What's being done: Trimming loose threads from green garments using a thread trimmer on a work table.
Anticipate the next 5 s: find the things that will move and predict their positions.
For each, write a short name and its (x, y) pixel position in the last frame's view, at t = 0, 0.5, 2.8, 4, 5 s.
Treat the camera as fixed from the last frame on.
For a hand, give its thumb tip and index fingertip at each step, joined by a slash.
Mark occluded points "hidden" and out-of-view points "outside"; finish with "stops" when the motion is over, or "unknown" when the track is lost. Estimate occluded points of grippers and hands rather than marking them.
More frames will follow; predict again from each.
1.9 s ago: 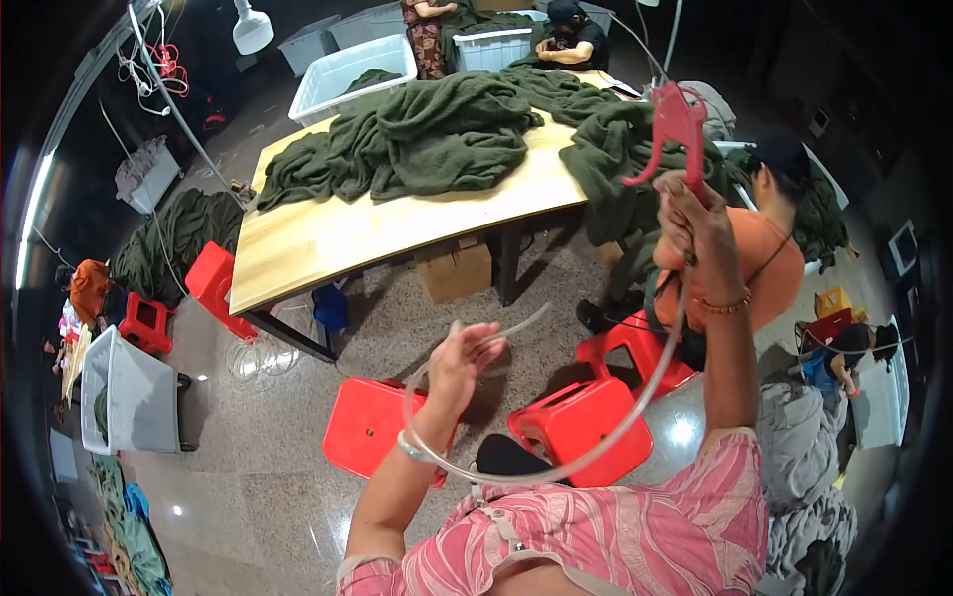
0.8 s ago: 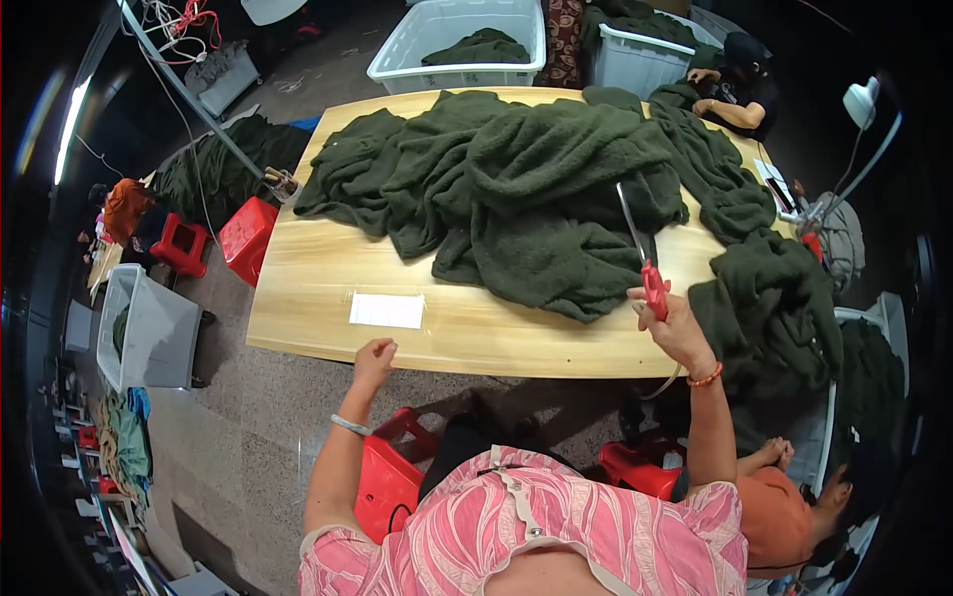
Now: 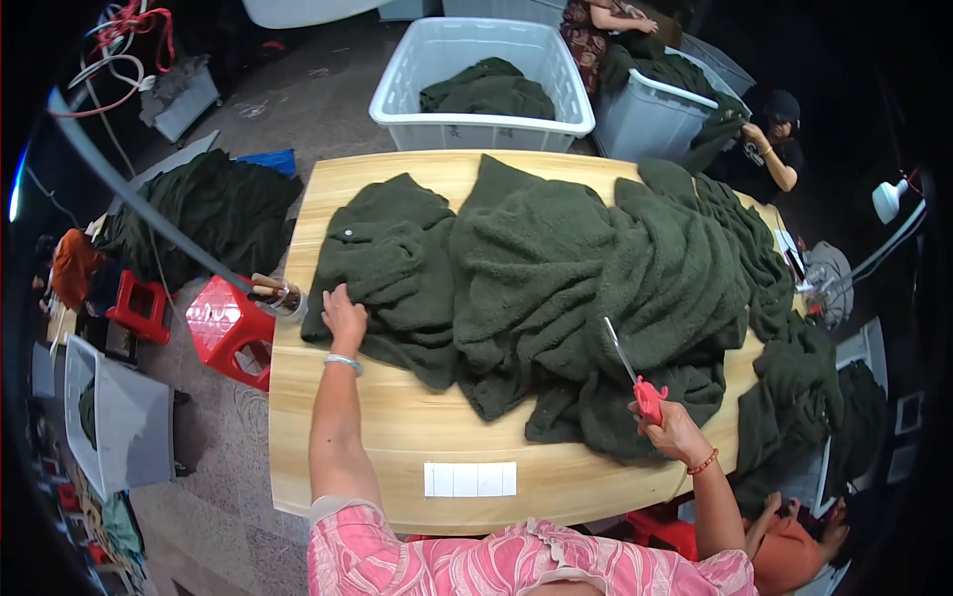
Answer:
red air blow gun with hose: (648, 399) (633, 399) (634, 416) (676, 407) (850, 277)
dark green knit cardigan: (387, 276) (345, 343) hidden (360, 285) (394, 317)
dark green knit cardigan: (663, 283) (663, 283) (663, 283) (663, 283) (728, 360)
left hand: (356, 307)/(342, 287) (209, 377)/(228, 358) unknown
right hand: (644, 421)/(637, 412) (634, 421)/(624, 411) (644, 436)/(648, 431) (671, 423)/(667, 414) (829, 287)/(816, 290)

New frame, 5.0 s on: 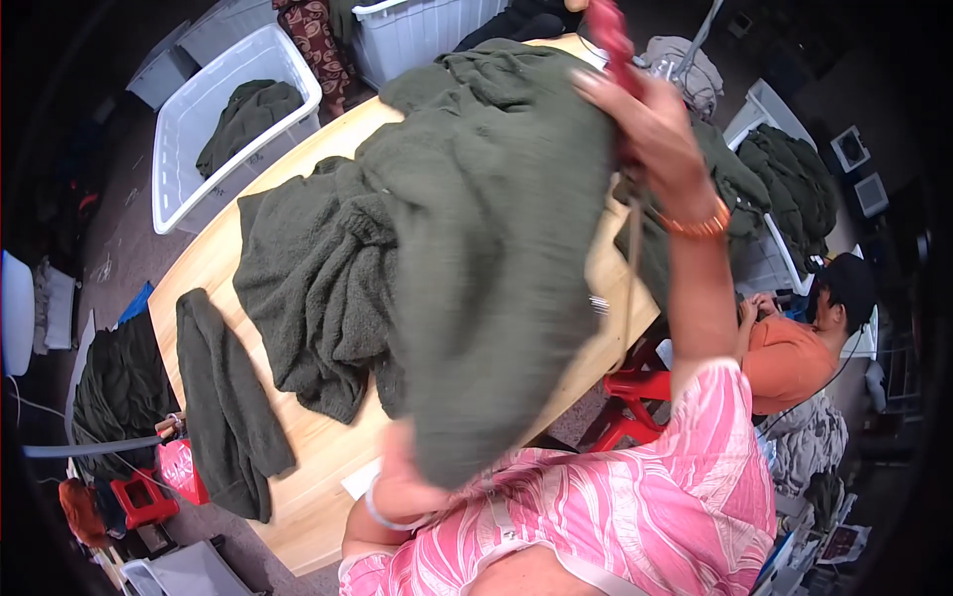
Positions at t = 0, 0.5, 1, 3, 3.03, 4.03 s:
red air blow gun with hose: (610, 45) (482, 228) (500, 276) (452, 332) (451, 333) (404, 328)
dark green knit cardigan: (499, 253) (417, 213) (410, 219) (425, 209) (426, 210) (406, 205)
left hand: (433, 489)/(449, 391) (319, 342)/(325, 331) (293, 301)/(287, 302) (366, 274)/(363, 265) (364, 275)/(361, 265) (315, 294)/(321, 287)
right hand: (574, 80)/(567, 95) (483, 246)/(501, 241) (512, 288)/(522, 273) (465, 347)/(476, 327) (463, 349)/(474, 329) (414, 339)/(424, 323)

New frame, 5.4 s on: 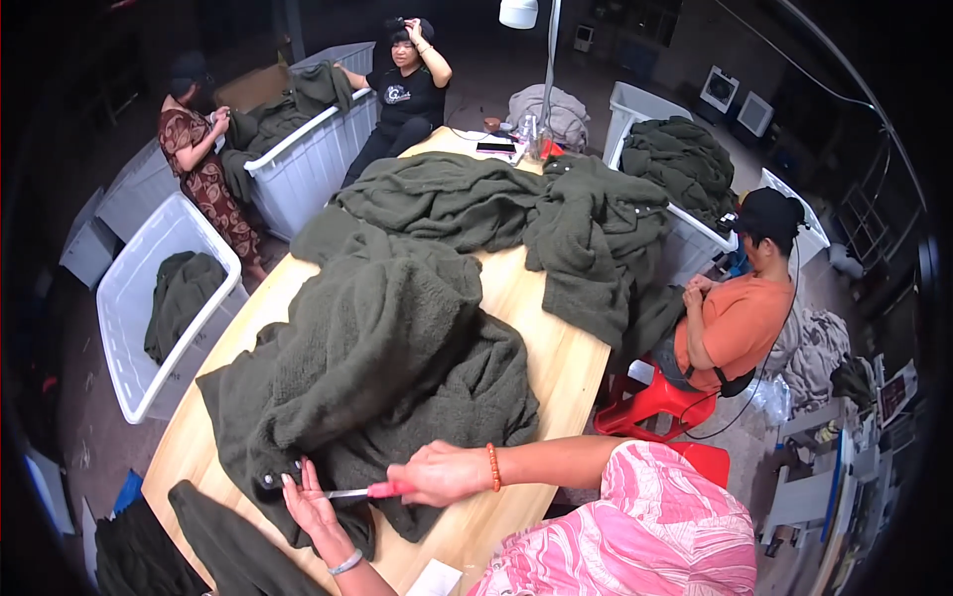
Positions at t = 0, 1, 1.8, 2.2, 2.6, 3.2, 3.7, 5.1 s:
red air blow gun with hose: (387, 489) (516, 271) (750, 194) (458, 126) (445, 321) (491, 452) (485, 449) (506, 455)
dark green knit cardigan: (380, 335) (388, 390) (575, 266) (479, 328) (422, 409) (410, 400) (417, 399) (419, 399)
left hand: (282, 477)/(286, 466) (363, 453)/(351, 436) (574, 331)/(569, 297) (328, 383)/(335, 349) (370, 477)/(342, 464) (378, 436)/(374, 434) (382, 443)/(366, 422) (418, 467)/(405, 442)
right hand: (410, 496)/(408, 478) (538, 317)/(502, 276) (751, 179)/(734, 164) (464, 164)/(447, 154) (451, 350)/(452, 328) (494, 466)/(499, 448) (490, 462)/(496, 447) (509, 466)/(515, 451)

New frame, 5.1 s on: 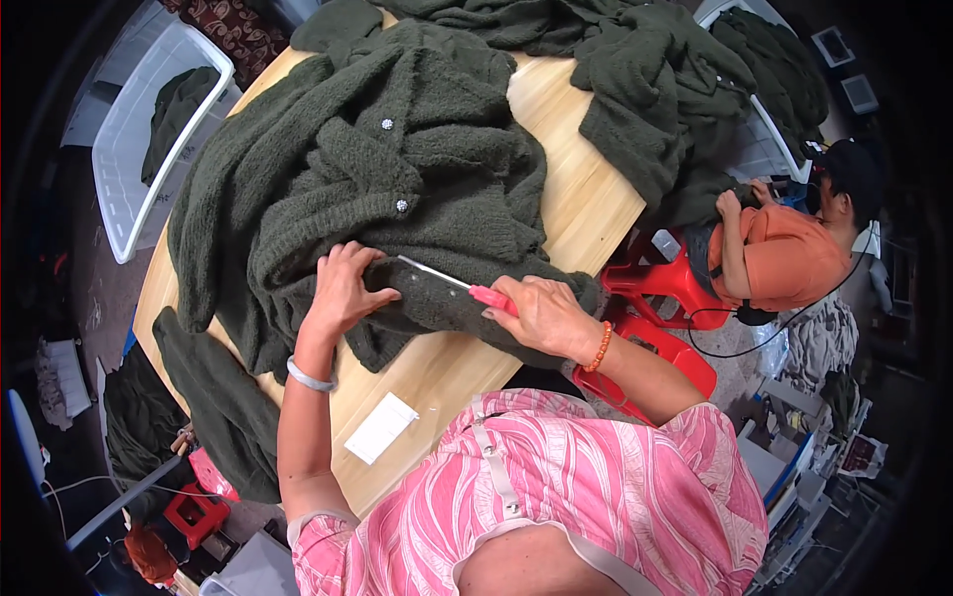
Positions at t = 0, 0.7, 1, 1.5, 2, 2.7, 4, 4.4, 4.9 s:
red air blow gun with hose: (491, 299) (495, 324) (519, 316) (531, 333) (519, 317) (520, 316) (509, 304) (569, 269) (531, 219)
dark green knit cardigan: (402, 209) (410, 206) (411, 207) (411, 208) (411, 209) (409, 211) (406, 209) (399, 219) (315, 499)
left hand: (389, 291)/(379, 259) (402, 295)/(394, 285) (419, 303)/(413, 278) (434, 297)/(429, 301) (427, 282)/(427, 300) (422, 279)/(431, 292) (381, 296)/(381, 257) (368, 230)/(372, 210) (136, 588)/(113, 576)
right hand: (492, 316)/(505, 298) (503, 339)/(517, 323) (524, 334)/(535, 317) (538, 348)/(550, 333) (530, 341)/(543, 325) (529, 331)/(540, 314) (514, 317)/(521, 299) (558, 284)/(566, 269) (525, 235)/(525, 215)

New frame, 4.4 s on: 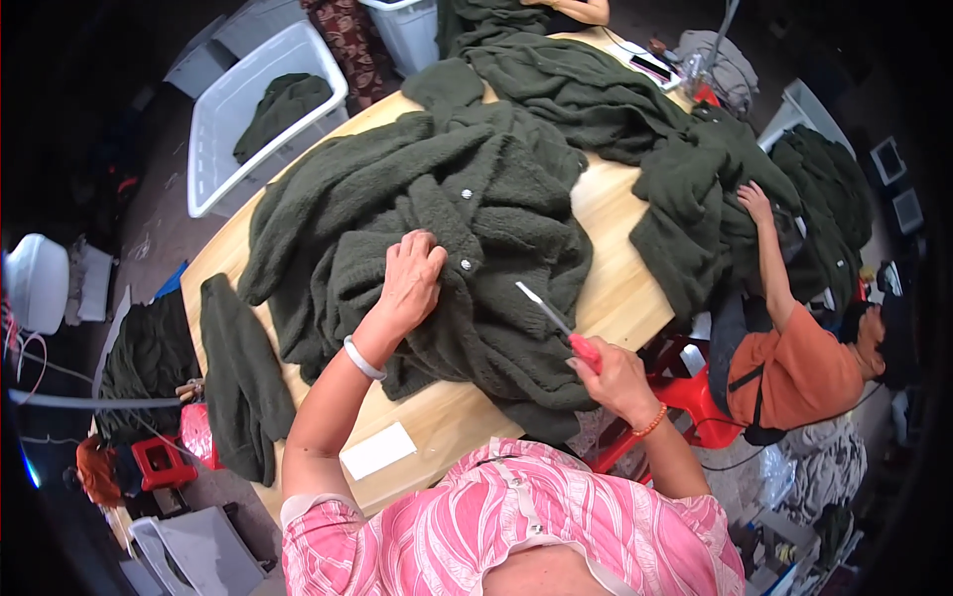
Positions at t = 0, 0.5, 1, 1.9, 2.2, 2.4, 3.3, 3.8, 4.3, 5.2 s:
red air blow gun with hose: (585, 352) (562, 300) (495, 310) (390, 161) (488, 181) (610, 263) (345, 197) (623, 229) (544, 367) (521, 342)
dark green knit cardigan: (454, 276) (298, 478) (270, 439) (242, 391) stops
dark green knit cardigan: hidden (388, 186) (388, 186) (375, 217) (433, 235) (467, 238) (446, 233) (458, 235) (443, 235) (441, 226)
left hand: (428, 275)/(436, 259) (98, 454)/(80, 433) unknown
right hand: (573, 362)/(583, 352) (553, 312)/(557, 295) (485, 325)/(490, 309) (386, 191)/(393, 173) (481, 201)/(492, 201) (596, 270)/(600, 258) (365, 203)/(369, 195) (603, 234)/(614, 237) (540, 375)/(553, 363) (519, 358)/(535, 345)

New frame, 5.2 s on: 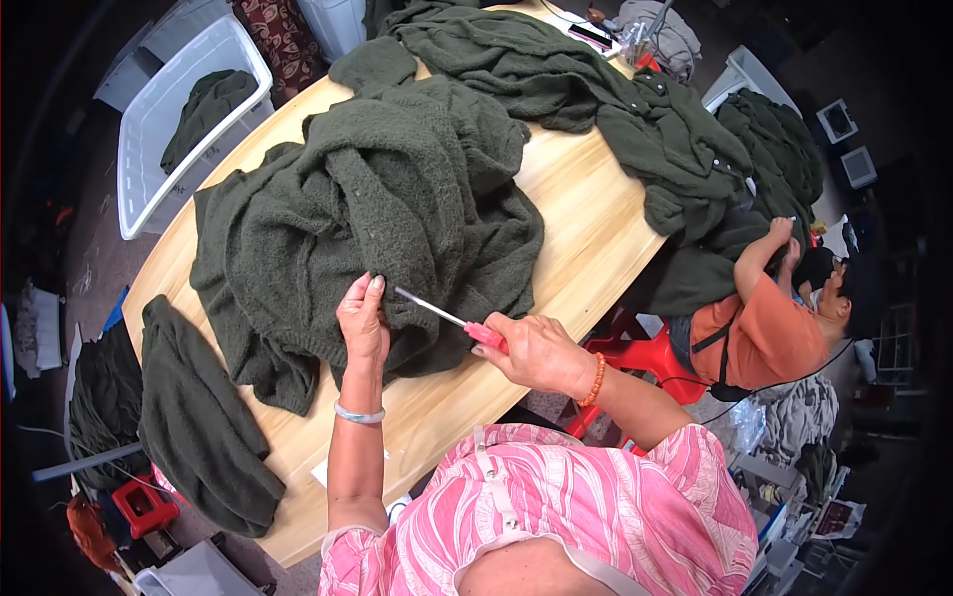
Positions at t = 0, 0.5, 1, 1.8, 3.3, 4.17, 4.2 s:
red air blow gun with hose: (482, 335) (473, 302) (474, 302) (461, 304) (528, 329) (517, 328) (516, 329)
dark green knit cardigan: (380, 216) (381, 213) (384, 210) (383, 211) (405, 210) stops
left hand: (375, 280)/(375, 270) (380, 244)/(379, 239) (373, 247)/(374, 239) (365, 221)/(364, 215) (437, 263)/(414, 226) (429, 266)/(408, 235) (432, 276)/(414, 245)
right hand: (483, 353)/(498, 337) (472, 317)/(486, 302) (470, 317)/(484, 301) (465, 319)/(480, 307) (528, 342)/(537, 328) (516, 343)/(530, 334) (514, 347)/(529, 337)

